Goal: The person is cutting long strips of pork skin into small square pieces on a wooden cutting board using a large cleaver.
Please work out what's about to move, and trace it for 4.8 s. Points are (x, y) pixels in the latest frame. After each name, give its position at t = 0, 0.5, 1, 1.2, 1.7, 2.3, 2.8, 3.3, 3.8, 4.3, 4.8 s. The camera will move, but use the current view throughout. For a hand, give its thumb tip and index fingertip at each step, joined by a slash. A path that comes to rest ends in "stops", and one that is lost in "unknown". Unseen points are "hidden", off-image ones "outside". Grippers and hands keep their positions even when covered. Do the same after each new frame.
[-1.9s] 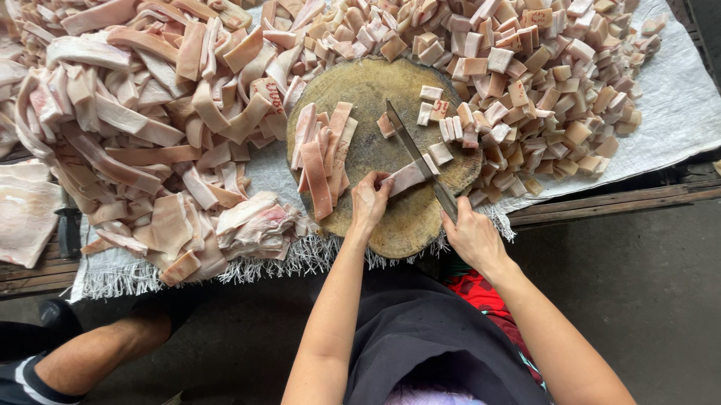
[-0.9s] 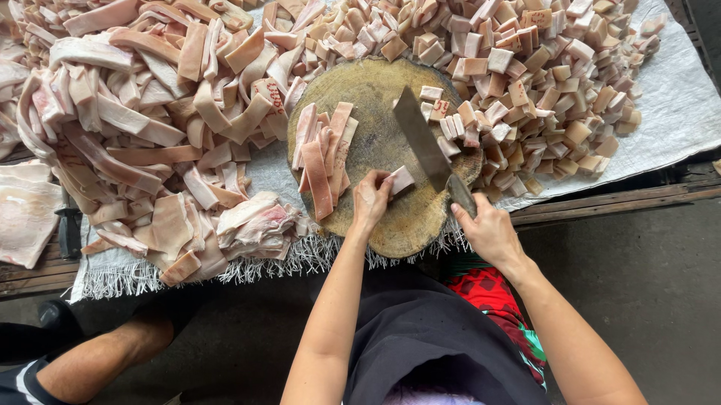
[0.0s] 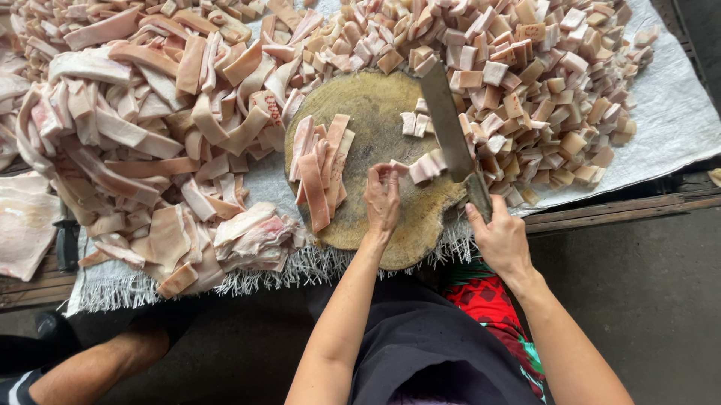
large metal cleaver: (455, 146) (513, 136) (524, 129) (499, 143) (467, 173) (466, 167) (451, 129) (448, 154) (432, 165) (422, 170) (439, 119)
pink-brown pork skin strip: (313, 192) (313, 192) (313, 192) (313, 191) (311, 187) (406, 185) (408, 184) (403, 188) (408, 186) stops
bunch of pork skin squares: (430, 144) (467, 61) (477, 33) hidden hidden hidden hidden hidden hidden hidden hidden
left hand: (394, 173)/(391, 170) (482, 123)/(456, 67) (476, 96)/(490, 42) (395, 87)/(404, 63) (327, 209)/(295, 187) (386, 179)/(395, 182) (385, 195)/(379, 190) (387, 195)/(383, 191) (393, 192)/(389, 188) (402, 187)/(398, 186) (398, 182)/(396, 177)
right hand: (468, 207)/(478, 204) (511, 191)/(521, 189) (518, 190)/(520, 190) (505, 203)/(511, 202) (476, 222)/(488, 211) (475, 218)/(488, 206) (466, 206)/(480, 194) (464, 203)/(474, 196) (454, 211)/(465, 208) (443, 216)/(457, 205) (459, 205)/(470, 196)

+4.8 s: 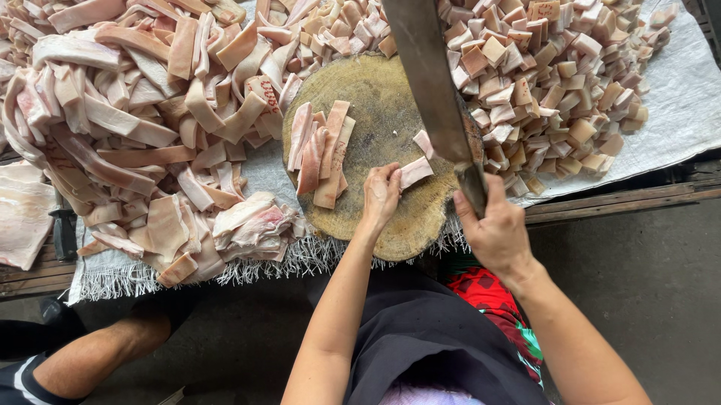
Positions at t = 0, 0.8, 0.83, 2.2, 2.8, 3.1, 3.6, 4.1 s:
large metal cleaver: (443, 108) (475, 138) (476, 134) (455, 169) (453, 166) (436, 129) (440, 150) (429, 166)
pale pink pork skin strip: (311, 161) (311, 161) (311, 161) (347, 153) (408, 179) stops
small handful of pork skin squares: hidden (430, 146) (433, 144) (453, 116) stops
left hand: (399, 173)/(397, 167) (441, 169)/(414, 141) (442, 163)/(416, 136) (354, 169)/(359, 152) (387, 187)/(383, 180) (386, 187)/(382, 183) (393, 188)/(389, 184) (395, 187)/(392, 184)
right hand: (460, 198)/(472, 189) (483, 186)/(484, 194) (484, 186)/(485, 194) (469, 222)/(484, 214) (467, 219)/(479, 211) (459, 213)/(472, 199) (461, 209)/(471, 197) (452, 217)/(462, 215)

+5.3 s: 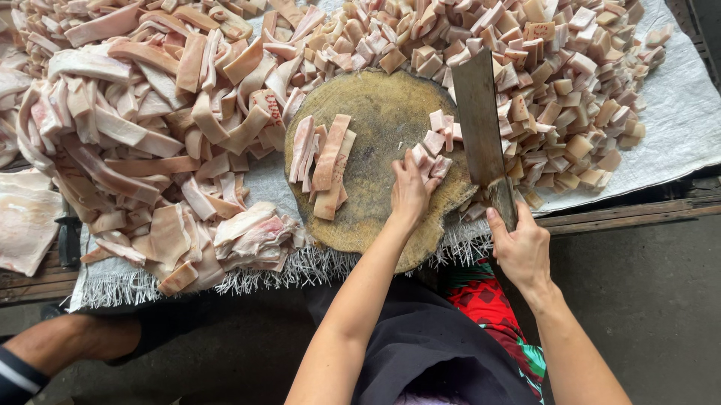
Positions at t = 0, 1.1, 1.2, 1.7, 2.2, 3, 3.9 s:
large metal cleaver: (486, 144) (452, 185) (454, 185) (441, 168) (418, 169) (439, 159) (416, 160)
long tan pork skin strip: (331, 152) (332, 158) (353, 162) (390, 186) (382, 193) (399, 195) (407, 194)
small handful of pork skin squares: (430, 161) (444, 127) stops
left hand: (438, 180)/(406, 148) (326, 165)/(328, 150) (342, 173)/(350, 158) (364, 199)/(362, 192) (362, 202)/(358, 196) (386, 200)/(385, 192) (396, 191)/(394, 188)
right hand: (489, 212)/(501, 201) (465, 240)/(483, 232) (466, 240)/(482, 232) (462, 226)/(473, 216) (442, 217)/(454, 215) (457, 215)/(468, 211) (437, 229)/(447, 228)

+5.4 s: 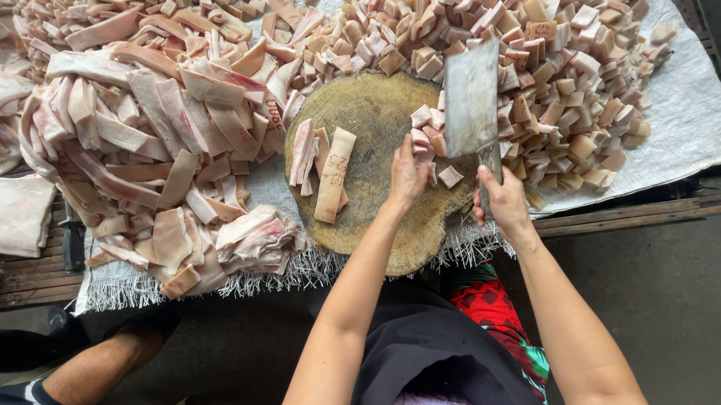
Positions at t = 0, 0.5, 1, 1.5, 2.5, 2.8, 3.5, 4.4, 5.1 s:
large metal cleaver: (477, 124) (419, 196) (447, 185) (444, 183) (420, 153) (424, 178) (413, 183) (425, 148) (429, 142)
pork skin strip with red stamp: (335, 174) (330, 168) (336, 173) (385, 199) (392, 200) (384, 205) (383, 205) (391, 196) (396, 192)
small handful of pork skin squares: (428, 137) (420, 148) (438, 122) (432, 125) (432, 125) (432, 125) (432, 125) hidden hidden
left hand: (431, 161)/(411, 128) (336, 207)/(314, 184) (333, 183)/(335, 166) (351, 213)/(351, 204) (360, 212)/(359, 207) (357, 216)/(355, 209) (356, 215)/(355, 210) (370, 202)/(369, 197) (380, 197)/(380, 192)
right hand: (483, 167)/(479, 179) (447, 243)/(459, 233) (463, 239)/(480, 227) (461, 236)/(476, 232) (443, 230)/(456, 217) (453, 226)/(460, 231) (438, 232)/(453, 232) (451, 223)/(464, 212) (453, 223)/(465, 211)

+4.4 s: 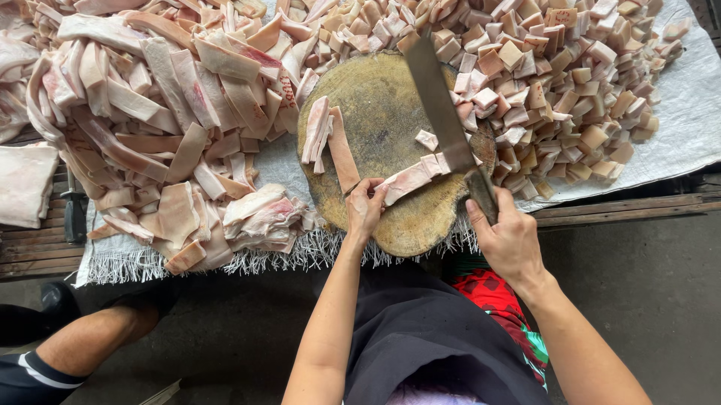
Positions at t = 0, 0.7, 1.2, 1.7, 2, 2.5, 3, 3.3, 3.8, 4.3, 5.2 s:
large metal cleaver: (449, 130) (454, 124) (435, 166) (419, 177) (462, 147) (513, 150) (513, 134) (511, 134) (474, 155) (504, 112) (495, 171)
smooth tan pork skin strip: (342, 151) (342, 151) (342, 151) (342, 151) (342, 151) (342, 151) (342, 151) (342, 151) (342, 151) (338, 156) (394, 143)
bunch of pork skin squares: hidden hidden (447, 146) (447, 146) (447, 146) (483, 64) outside outside hidden hidden hidden
left hand: (384, 186)/(383, 181) (394, 181)/(394, 177) (397, 179)/(397, 173) (398, 178)/(393, 178) (403, 170)/(400, 162) (486, 136)/(475, 90) (438, 55)/(483, 6) (453, 36)/outside (374, 48)/(370, 52) (347, 169)/(331, 149) (379, 151)/(390, 162)
right hand: (471, 207)/(483, 197) (474, 206)/(485, 196) (459, 222)/(468, 219) (443, 226)/(458, 228) (477, 211)/(485, 210) (513, 206)/(526, 204) (513, 188)/(525, 187) (513, 187)/(523, 187) (487, 208)/(498, 206) (514, 180)/(506, 135) (500, 229)/(513, 219)

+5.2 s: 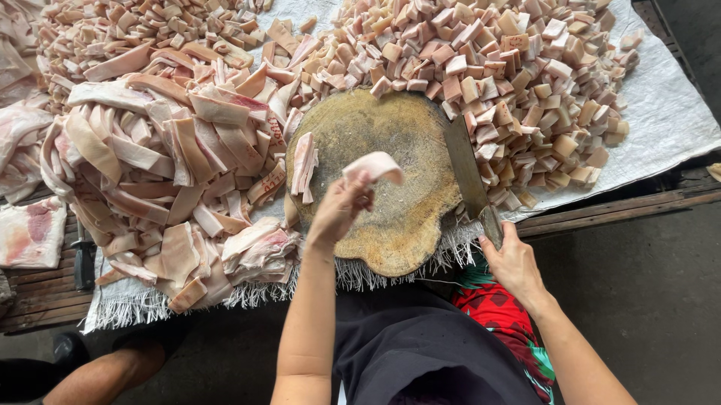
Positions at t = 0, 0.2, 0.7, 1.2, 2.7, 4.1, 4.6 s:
large metal cleaver: (471, 185) (472, 186) (431, 156) (437, 136) (414, 182) (411, 217) (440, 187)
smooth tan pork skin strip: (373, 166) (405, 194) (406, 195) (405, 196) (408, 194) hidden hidden
small handful of pork skin squares: hidden hidden hidden hidden (414, 163) (414, 163) (430, 147)
left hand: (361, 176)/(373, 184) (388, 208)/(385, 204) (377, 207)/(375, 203) (380, 204)/(379, 200) (394, 194)/(394, 191) (307, 175)/(292, 164) (303, 171)/(304, 174)
right hand: (481, 237)/(494, 227) (479, 238)/(492, 229) (448, 218)/(462, 210) (457, 211)/(468, 203) (435, 223)/(447, 222) (444, 255)/(455, 246) (457, 232)/(474, 226)

